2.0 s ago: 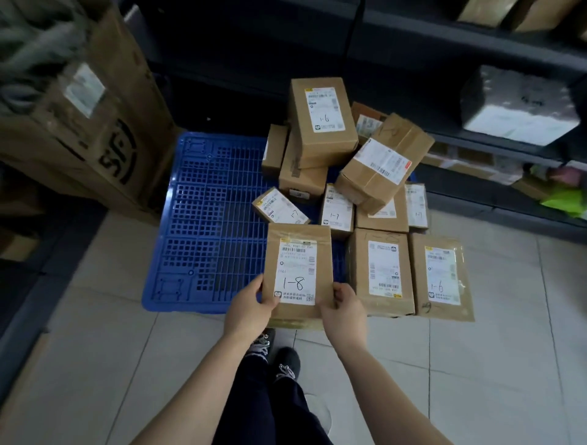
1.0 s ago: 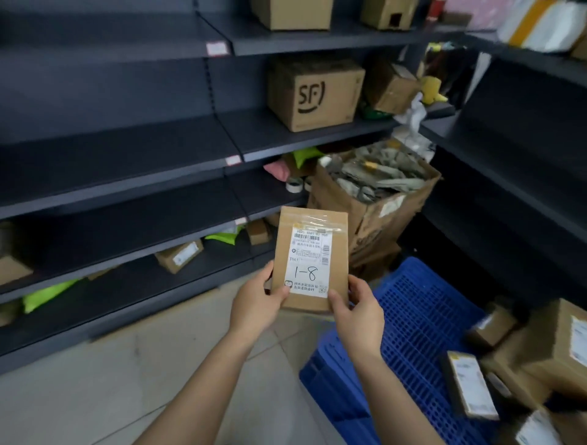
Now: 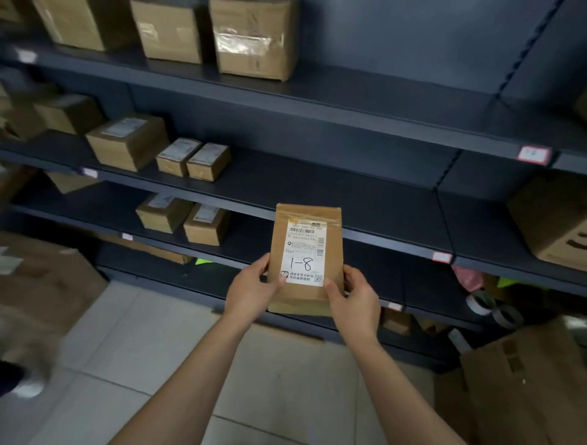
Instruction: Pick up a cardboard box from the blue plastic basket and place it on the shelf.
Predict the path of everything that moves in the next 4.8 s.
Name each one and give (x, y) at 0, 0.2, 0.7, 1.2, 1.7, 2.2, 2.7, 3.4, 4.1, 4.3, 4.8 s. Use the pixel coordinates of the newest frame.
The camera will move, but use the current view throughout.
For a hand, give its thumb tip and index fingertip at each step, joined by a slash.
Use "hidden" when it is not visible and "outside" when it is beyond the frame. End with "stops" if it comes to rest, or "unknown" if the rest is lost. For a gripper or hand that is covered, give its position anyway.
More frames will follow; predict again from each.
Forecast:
cardboard box with 1-8 on its label: (306, 258) (278, 244) (231, 246) (235, 249) (243, 240) (246, 233) (252, 229) (251, 234) stops
left hand: (285, 275)/(279, 251) (258, 261)/(249, 240) (212, 255)/(212, 242) (218, 256)/(219, 246) (231, 248)/(230, 237) (233, 242)/(231, 231) (240, 235)/(236, 227) (234, 248)/(232, 235) (265, 285)/(273, 270) (297, 309)/(308, 295) outside
right hand: (327, 279)/(340, 263) (297, 261)/(310, 247) (244, 257)/(255, 249) (244, 258)/(252, 253) (252, 247)/(256, 243) (253, 241)/(257, 239) (261, 234)/(262, 237) (256, 250)/(264, 242) (294, 298)/(313, 285) (329, 341)/(353, 325) outside

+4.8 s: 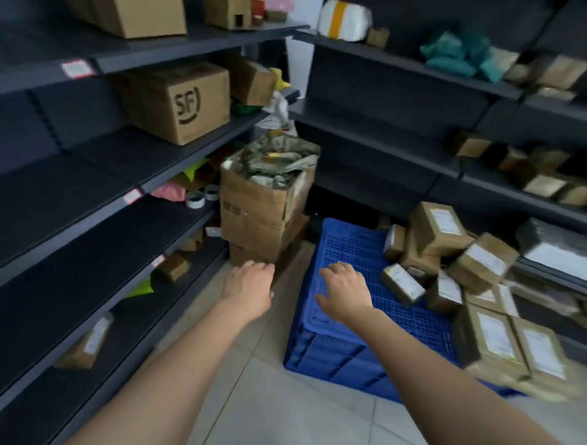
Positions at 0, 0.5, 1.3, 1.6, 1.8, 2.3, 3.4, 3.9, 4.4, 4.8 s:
cardboard box with 1-8 written along its edge: (486, 341) (486, 341) (486, 341) (486, 341) (486, 339) (476, 351) (350, 298) (203, 318) (94, 327) (47, 343)
left hand: (274, 286)/(272, 264) (414, 279)/(412, 259) (491, 324)/(485, 313) (499, 348)/(475, 321) (493, 350)/(467, 329) (476, 357)/(464, 348) (362, 327)/(339, 305) (209, 354)/(172, 342) (96, 354)/(60, 353) (43, 367)/(21, 363)
right hand: (315, 291)/(320, 269) (447, 292)/(453, 280) (524, 339)/(527, 335) (519, 353)/(522, 350) (514, 350)/(517, 347) (503, 358)/(504, 356) (377, 295)/(369, 278) (233, 307)/(226, 282) (122, 311)/(114, 288) (73, 329)/(71, 315)

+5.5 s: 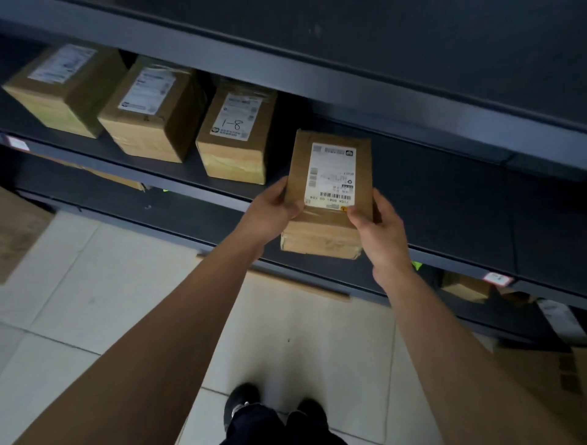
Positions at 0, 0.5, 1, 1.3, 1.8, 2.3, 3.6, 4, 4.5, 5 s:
cardboard box with 1-8 written along its edge: (327, 192) (328, 163) (326, 156) (328, 155) (327, 168) stops
left hand: (303, 201)/(305, 177) (304, 167)/(296, 147) (304, 152)/(291, 134) (306, 164)/(302, 147) (349, 232)/(345, 201) outside unknown
right hand: (350, 207)/(362, 184) (345, 180)/(356, 167) (344, 166)/(351, 155) (349, 177)/(359, 166) (411, 268)/(432, 235) outside unknown

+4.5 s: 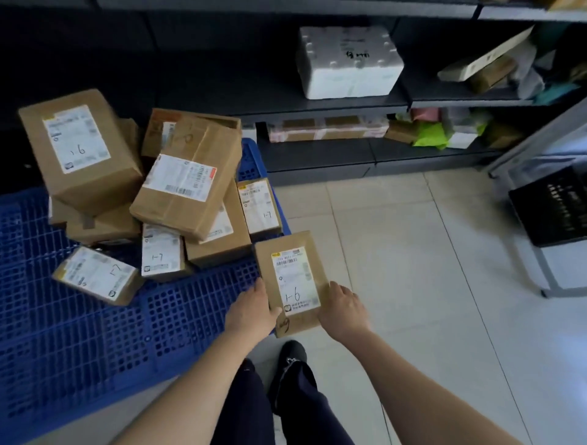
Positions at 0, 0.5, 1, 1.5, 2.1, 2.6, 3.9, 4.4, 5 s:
taped cardboard box with yellowish 1-6 label: (293, 281) (292, 281) (251, 274) outside hidden hidden hidden hidden hidden
left hand: (281, 306)/(262, 278) (284, 314)/(271, 289) (236, 322)/(210, 283) outside unknown
right hand: (323, 309)/(329, 295) (316, 308)/(324, 302) (284, 310)/(297, 280) outside unknown

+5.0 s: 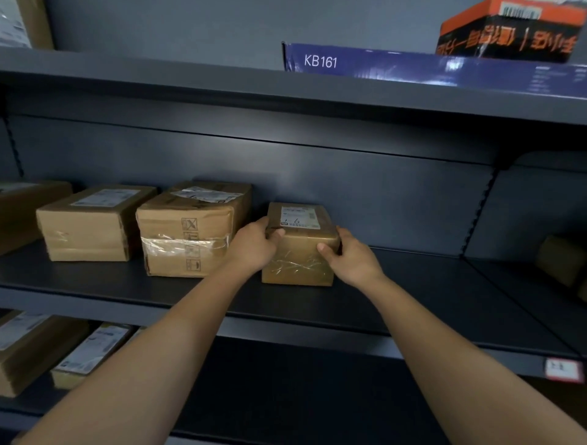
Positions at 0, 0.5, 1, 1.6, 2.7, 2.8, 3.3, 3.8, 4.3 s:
left hand: (281, 228)/(273, 218) (326, 252)/(326, 224) (491, 379)/(491, 339) unknown
right hand: (319, 241)/(329, 227) (376, 270)/(399, 238) outside unknown

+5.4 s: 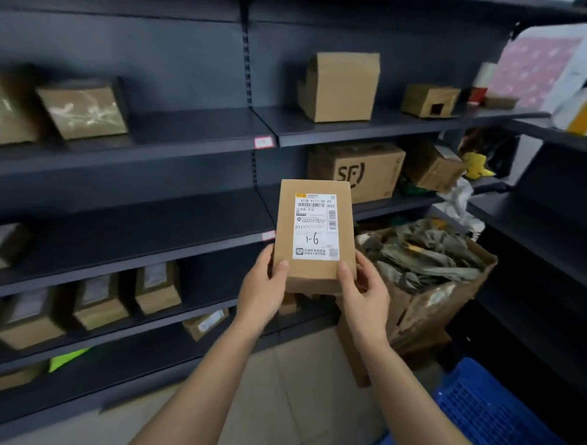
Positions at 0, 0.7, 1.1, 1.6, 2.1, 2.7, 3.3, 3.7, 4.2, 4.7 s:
cardboard box with white 1-6 label: (316, 235) (219, 124) (184, 92) (174, 104) (173, 102) (169, 101) (169, 101) hidden hidden hidden
left hand: (284, 258)/(281, 238) (188, 133)/(182, 129) (153, 89)/(151, 88) (150, 99)/(146, 92) (152, 100)/(136, 82) (193, 111)/(187, 87) (277, 210)/(282, 192) (368, 313)/(382, 284) outside outside
right hand: (341, 262)/(356, 245) (244, 130)/(250, 117) (199, 86)/(206, 80) (183, 93)/(189, 86) (183, 95)/(191, 79) (227, 115)/(233, 93) (318, 224)/(336, 204) (423, 359)/(453, 335) outside outside

